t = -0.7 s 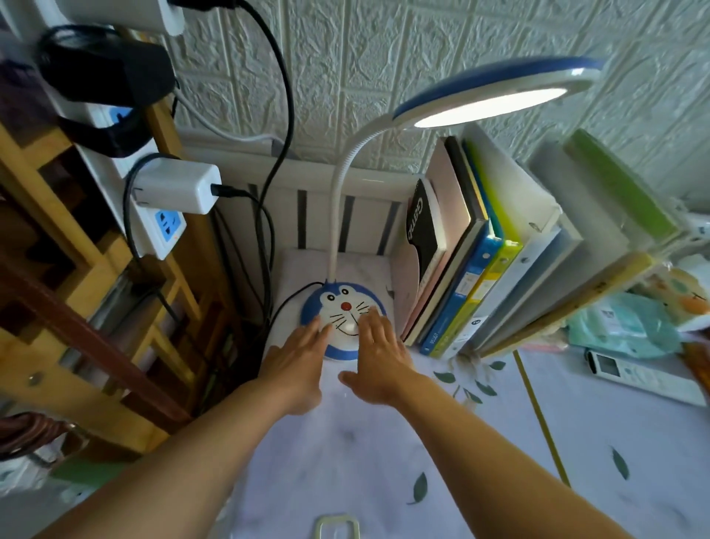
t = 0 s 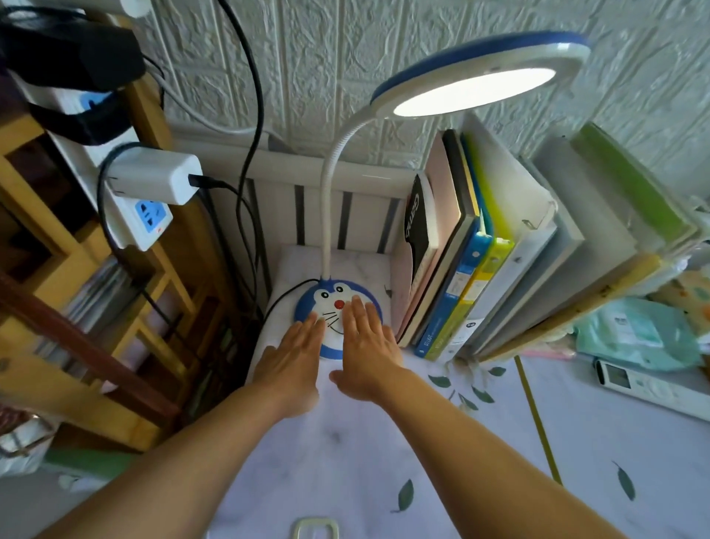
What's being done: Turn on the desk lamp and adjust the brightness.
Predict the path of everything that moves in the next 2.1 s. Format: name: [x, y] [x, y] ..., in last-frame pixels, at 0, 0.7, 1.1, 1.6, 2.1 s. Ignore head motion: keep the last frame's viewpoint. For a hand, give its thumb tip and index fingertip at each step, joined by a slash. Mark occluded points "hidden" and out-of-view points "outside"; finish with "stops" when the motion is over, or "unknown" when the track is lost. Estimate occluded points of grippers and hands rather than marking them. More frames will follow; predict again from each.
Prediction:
left hand: [314, 377]/[317, 312] [318, 369]/[319, 311] [296, 396]/[307, 321] [286, 395]/[302, 319] [302, 379]/[314, 309]
right hand: [331, 368]/[346, 298] [334, 366]/[332, 293] [325, 388]/[346, 300] [332, 387]/[356, 304] [320, 368]/[336, 291]

